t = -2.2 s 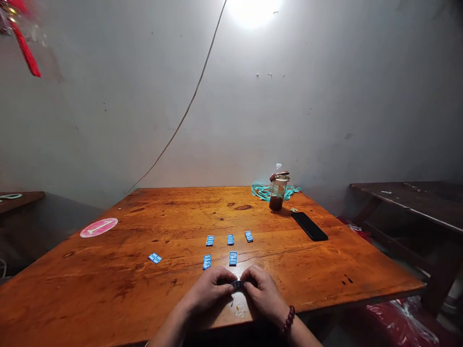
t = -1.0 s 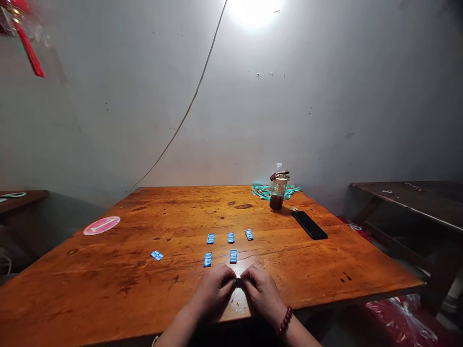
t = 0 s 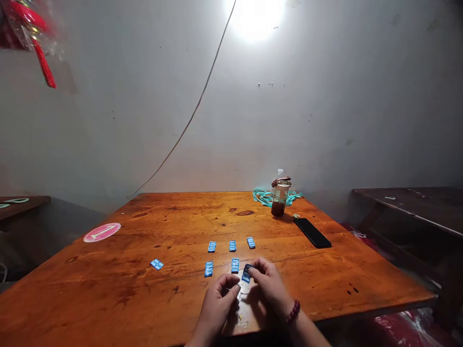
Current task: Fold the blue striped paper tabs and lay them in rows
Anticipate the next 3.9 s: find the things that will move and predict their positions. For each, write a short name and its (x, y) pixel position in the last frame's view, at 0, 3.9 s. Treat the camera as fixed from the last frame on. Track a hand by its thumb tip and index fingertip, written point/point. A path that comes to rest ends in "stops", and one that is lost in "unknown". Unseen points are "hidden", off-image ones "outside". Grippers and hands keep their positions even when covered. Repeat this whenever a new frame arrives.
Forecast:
left hand: (242, 285)/(240, 285) (193, 241)/(192, 233)
right hand: (249, 269)/(250, 273) (229, 249)/(223, 253)

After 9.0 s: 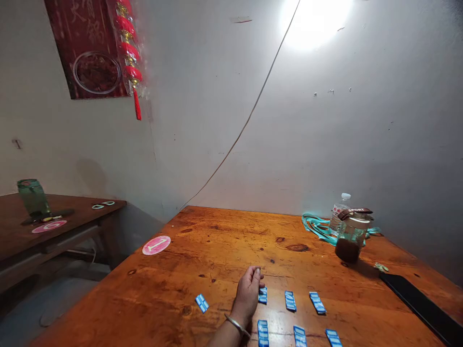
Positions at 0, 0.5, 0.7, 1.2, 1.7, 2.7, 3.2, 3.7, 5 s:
blue striped paper tab: (263, 296) (263, 296) (263, 296) (263, 296) (263, 296) (273, 309) (270, 300) stops
blue striped paper tab: (318, 303) (318, 303) (318, 303) (318, 303) (318, 303) (296, 266) (296, 268) hidden hidden
left hand: (260, 269)/(264, 271) (259, 269)/(264, 272) (257, 267)/(260, 267) (272, 279)/(271, 271) (277, 261)/(279, 263) (281, 277)/(284, 279) (277, 276)/(281, 266) (279, 275)/(282, 268) (277, 270)/(281, 275)

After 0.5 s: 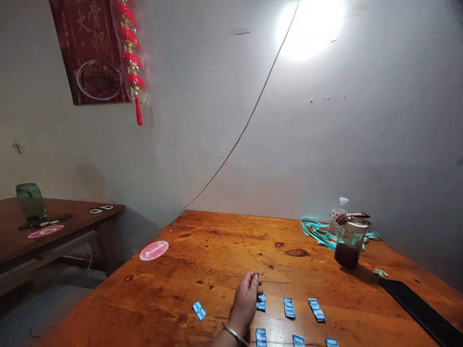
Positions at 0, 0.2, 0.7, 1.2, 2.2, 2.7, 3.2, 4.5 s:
blue striped paper tab: (261, 303) (261, 303) (261, 303) (261, 303) (273, 318) (270, 308) stops
blue striped paper tab: (317, 309) (317, 309) (317, 309) (317, 309) (295, 272) (295, 274) hidden hidden
left hand: (258, 275)/(263, 278) (256, 273)/(259, 273) (271, 285)/(270, 277) (276, 267)/(278, 269) (280, 283)/(284, 286) (277, 282)/(281, 272) (278, 282)/(282, 274) (276, 276)/(281, 281)

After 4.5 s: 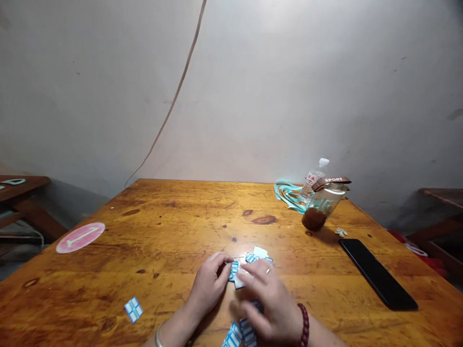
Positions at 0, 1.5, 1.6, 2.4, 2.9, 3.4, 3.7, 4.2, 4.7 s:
left hand: (230, 263)/(236, 267) (241, 277)/(246, 277) (242, 281)/(248, 276) (236, 267)/(240, 258) (218, 267)/(225, 269) (221, 270)/(229, 270) (226, 274)/(234, 265) (228, 267)/(235, 263) (262, 334)/(269, 320)
right hand: (241, 303)/(233, 280) (272, 255)/(267, 255) (270, 258)/(263, 258) (258, 265)/(252, 267) (248, 305)/(244, 288) (264, 271)/(255, 273) (263, 258)/(256, 252) (259, 265)/(252, 256) (267, 257)/(258, 254)

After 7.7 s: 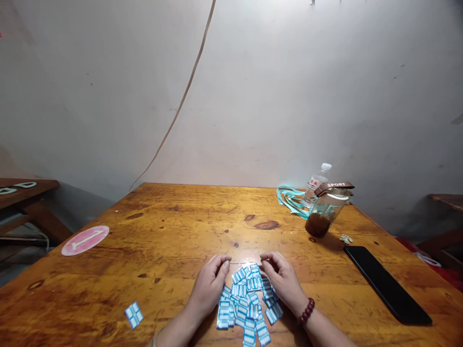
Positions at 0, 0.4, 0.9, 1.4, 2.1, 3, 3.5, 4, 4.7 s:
blue striped paper tab: hidden (253, 272) (252, 267) (221, 256) (226, 263) (220, 259) (232, 275) (244, 288) (245, 281)
left hand: (229, 261)/(234, 261) (226, 260)/(233, 263) (239, 272)/(243, 274) (223, 257)/(225, 261) (230, 264)/(230, 269) (227, 258)/(225, 259) (234, 274)/(237, 276) (242, 288)/(243, 299) (244, 283)/(247, 295)
right hand: (264, 261)/(260, 261) (256, 278)/(251, 272) (259, 272)/(257, 276) (244, 313)/(234, 292) (264, 265)/(260, 269) (244, 301)/(238, 289) (250, 287)/(247, 294) (248, 292)/(248, 295) (253, 277)/(253, 285)

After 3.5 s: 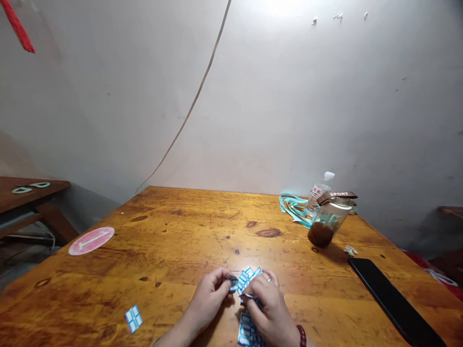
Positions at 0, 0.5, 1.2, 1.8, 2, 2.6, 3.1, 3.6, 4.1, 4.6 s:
blue striped paper tab: (232, 282) (243, 296) (244, 289) (231, 273) stops
left hand: (234, 281)/(237, 283) (241, 296)/(242, 307) (243, 291)/(246, 304) (231, 271)/(235, 279) (230, 270)/(234, 277) stops
right hand: (250, 296)/(247, 302) (247, 301)/(248, 304) (253, 285)/(253, 293) (263, 281)/(257, 284) (271, 268)/(267, 270) (275, 288)/(273, 287) (258, 312)/(254, 300) (276, 280)/(269, 275) (266, 288)/(263, 292) (258, 287)/(259, 294)

